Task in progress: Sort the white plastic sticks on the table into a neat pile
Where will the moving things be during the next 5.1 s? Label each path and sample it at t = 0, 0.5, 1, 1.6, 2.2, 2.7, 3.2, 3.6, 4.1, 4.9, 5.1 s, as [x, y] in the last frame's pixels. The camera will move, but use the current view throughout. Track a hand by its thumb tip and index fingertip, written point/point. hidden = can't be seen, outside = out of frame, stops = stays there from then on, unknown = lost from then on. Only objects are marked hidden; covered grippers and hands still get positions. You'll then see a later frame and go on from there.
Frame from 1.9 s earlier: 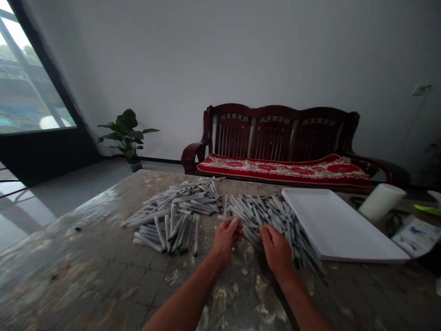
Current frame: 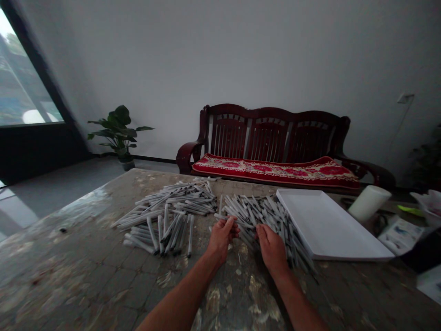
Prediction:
small bunch of white plastic sticks: [228, 220] [228, 219] [224, 218] [219, 214] [242, 234] [240, 227] [239, 229] [236, 229] [235, 229] [198, 210] hidden
left hand: [236, 216]/[235, 220] [236, 216]/[235, 221] [232, 214]/[230, 220] [224, 211]/[224, 215] [239, 233]/[246, 225] [236, 215]/[242, 214] [238, 215]/[236, 222] [235, 214]/[233, 221] [230, 210]/[228, 219] [204, 215]/[207, 208] [198, 225]/[201, 219]
right hand: [258, 225]/[253, 232] [256, 228]/[252, 229] [263, 227]/[260, 222] [272, 224]/[268, 223] [249, 232]/[246, 246] [246, 235]/[244, 246] [244, 236]/[240, 240] [239, 236]/[236, 242] [237, 237]/[240, 250] [213, 270]/[207, 253] [221, 257]/[219, 238]

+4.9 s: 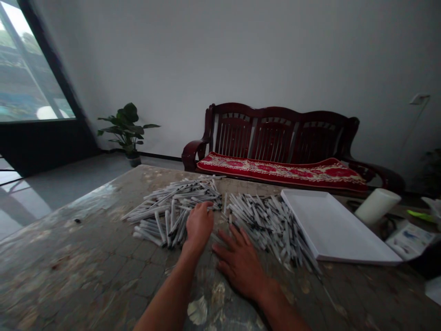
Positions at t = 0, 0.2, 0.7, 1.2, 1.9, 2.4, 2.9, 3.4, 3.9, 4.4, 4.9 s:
small bunch of white plastic sticks: hidden hidden hidden [236, 226] [240, 221] [234, 218] [232, 218] [233, 217] [232, 217] [228, 215] [222, 211]
left hand: [209, 212]/[212, 205] [203, 221]/[206, 216] [226, 225]/[223, 212] [236, 218]/[231, 212] [244, 215]/[240, 221] [241, 213]/[237, 220] [241, 212]/[237, 219] [242, 213]/[239, 218] [242, 212]/[238, 218] [240, 212]/[236, 216] [222, 205]/[224, 209]
right hand: [218, 265]/[212, 248] [225, 253]/[224, 235] [243, 239]/[239, 234] [243, 239]/[245, 247] [257, 227]/[256, 235] [258, 226]/[255, 230] [258, 225]/[256, 224] [260, 223]/[258, 224] [260, 223]/[257, 225] [260, 224]/[257, 221] [278, 224]/[277, 223]

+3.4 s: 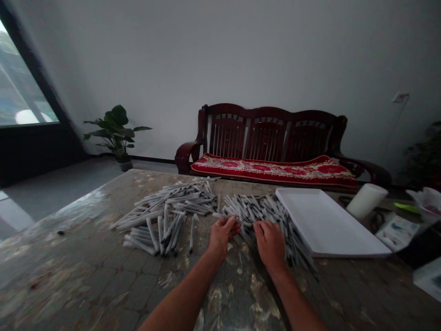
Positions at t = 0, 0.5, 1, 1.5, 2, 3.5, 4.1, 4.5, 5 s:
small bunch of white plastic sticks: [228, 220] [228, 220] [224, 217] [217, 214] [244, 228] [212, 216] hidden hidden hidden
left hand: [238, 215]/[234, 220] [237, 214]/[233, 220] [235, 213]/[231, 218] [217, 208]/[219, 211] [240, 227]/[245, 221] [212, 210]/[216, 209] [196, 230]/[203, 217] [220, 222]/[220, 216] [232, 215]/[229, 218]
right hand: [256, 224]/[253, 225] [256, 224]/[253, 226] [255, 225]/[253, 222] [273, 224]/[272, 223] [254, 228]/[250, 229] [224, 256]/[218, 238] [239, 240]/[235, 232] [243, 236]/[238, 227] [249, 232]/[248, 242]

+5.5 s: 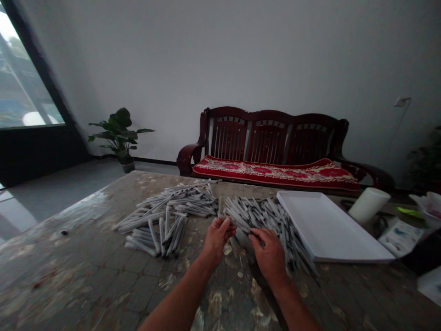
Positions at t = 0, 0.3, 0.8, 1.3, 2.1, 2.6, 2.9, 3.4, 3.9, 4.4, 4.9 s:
small bunch of white plastic sticks: [236, 225] [233, 222] [229, 220] [228, 221] [210, 215] [208, 212] [196, 210] hidden hidden hidden hidden
left hand: [232, 218]/[229, 221] [233, 218]/[230, 221] [233, 217]/[229, 221] [233, 218]/[229, 222] [214, 209]/[212, 215] [214, 216]/[216, 215] [199, 221]/[203, 213] [199, 220]/[205, 217] [241, 236]/[245, 236] [236, 219]/[237, 224] [234, 219]/[234, 225]
right hand: [252, 235]/[249, 230] [253, 233]/[249, 233] [253, 230]/[251, 228] [255, 229]/[251, 234] [270, 226]/[268, 228] [232, 250]/[227, 237] [241, 245]/[233, 236] [243, 245]/[237, 237] [248, 233]/[248, 239] [254, 228]/[252, 233] [251, 228]/[249, 229]

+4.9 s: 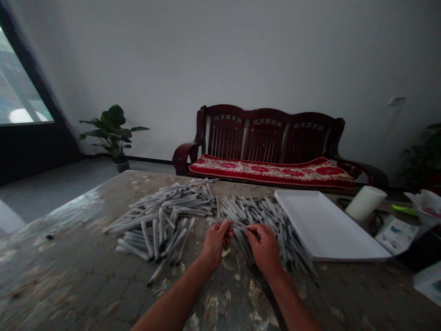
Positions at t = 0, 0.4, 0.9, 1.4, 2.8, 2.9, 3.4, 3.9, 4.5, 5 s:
small bunch of white plastic sticks: [223, 222] [223, 222] [223, 223] [223, 223] [234, 225] [238, 234] [235, 230] [222, 222] [184, 215] hidden
left hand: [231, 219]/[230, 225] [231, 219]/[232, 224] [231, 218]/[231, 224] [231, 219]/[231, 223] [228, 232]/[235, 225] [231, 235]/[238, 226] [232, 220]/[238, 220] [225, 216]/[227, 221] [195, 224]/[195, 217] [190, 227]/[189, 228]
right hand: [248, 229]/[246, 230] [250, 228]/[247, 227] [251, 228]/[248, 232] [251, 228]/[248, 227] [262, 226]/[255, 233] [250, 231]/[245, 245] [241, 236]/[239, 249] [251, 233]/[249, 227] [223, 255]/[219, 240] [237, 243]/[229, 234]

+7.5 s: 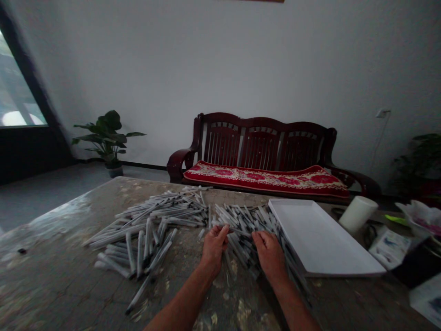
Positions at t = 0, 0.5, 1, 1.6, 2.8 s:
right hand: [254, 232]/[251, 239] [255, 232]/[252, 237] [254, 234]/[250, 235] [253, 231]/[249, 236] [258, 235]/[254, 227]

